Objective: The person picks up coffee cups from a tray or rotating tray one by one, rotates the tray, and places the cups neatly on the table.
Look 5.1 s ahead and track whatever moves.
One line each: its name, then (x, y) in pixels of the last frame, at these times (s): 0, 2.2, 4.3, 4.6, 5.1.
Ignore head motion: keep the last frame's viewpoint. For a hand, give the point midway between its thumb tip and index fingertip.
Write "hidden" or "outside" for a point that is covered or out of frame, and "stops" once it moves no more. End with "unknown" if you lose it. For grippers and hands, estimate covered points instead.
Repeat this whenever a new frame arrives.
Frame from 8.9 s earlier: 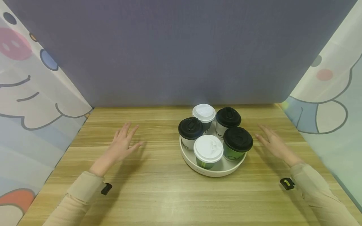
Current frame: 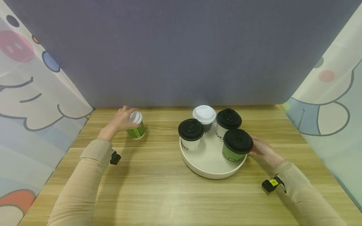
left hand: (136, 118) (178, 134) (225, 178) (222, 179) (216, 179)

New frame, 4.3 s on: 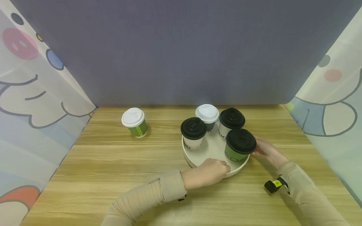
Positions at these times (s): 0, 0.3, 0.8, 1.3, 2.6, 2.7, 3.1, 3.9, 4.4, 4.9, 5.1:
green cup with black lid: (240, 146) (239, 147) (237, 149) (234, 151) (230, 154) (229, 154) (229, 154) (225, 155) stops
left hand: (227, 178) (225, 179) (218, 179) (212, 177) (210, 176) (212, 177) (212, 176) (205, 174) (205, 168) (213, 152) (219, 150)
right hand: (250, 139) (251, 141) (252, 146) (252, 150) (250, 147) (253, 146) (253, 146) (252, 153) stops

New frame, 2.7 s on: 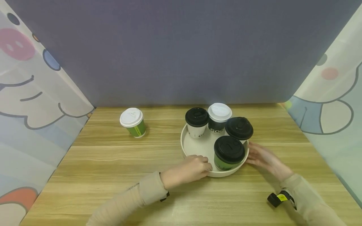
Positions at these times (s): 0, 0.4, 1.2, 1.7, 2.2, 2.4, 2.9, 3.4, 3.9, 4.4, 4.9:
green cup with black lid: (228, 153) (228, 153) (224, 154) (223, 154) (223, 154) (223, 154) (226, 155) (227, 155) (227, 154) (225, 153) (216, 144)
left hand: (211, 176) (211, 175) (204, 173) (204, 167) (212, 151) (218, 149) (231, 152) (235, 157) (235, 160) (232, 157) (223, 147)
right hand: (251, 145) (252, 145) (250, 152) stops

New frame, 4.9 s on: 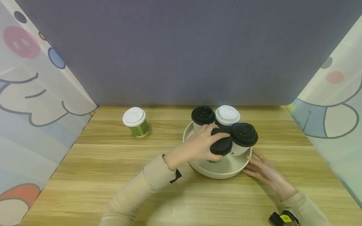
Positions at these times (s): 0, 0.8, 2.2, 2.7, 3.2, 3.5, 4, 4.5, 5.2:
green cup with black lid: (219, 145) (200, 129) (170, 118) (167, 119) (167, 119) (166, 120) (165, 120) stops
left hand: (227, 148) (207, 129) (173, 113) (170, 114) (168, 114) (168, 114) (167, 114) (167, 114) (176, 117)

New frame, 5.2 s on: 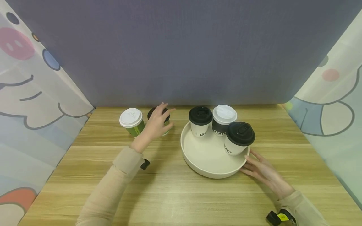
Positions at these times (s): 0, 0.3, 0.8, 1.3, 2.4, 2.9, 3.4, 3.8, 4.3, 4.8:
left hand: (173, 117) (181, 127) (199, 150) (207, 169) (206, 175) (206, 175) (203, 173) (198, 171) (193, 167) (189, 163)
right hand: (250, 154) (250, 154) (250, 154) (250, 154) (248, 149) (248, 145) (250, 147) (250, 151) (250, 154) (249, 157)

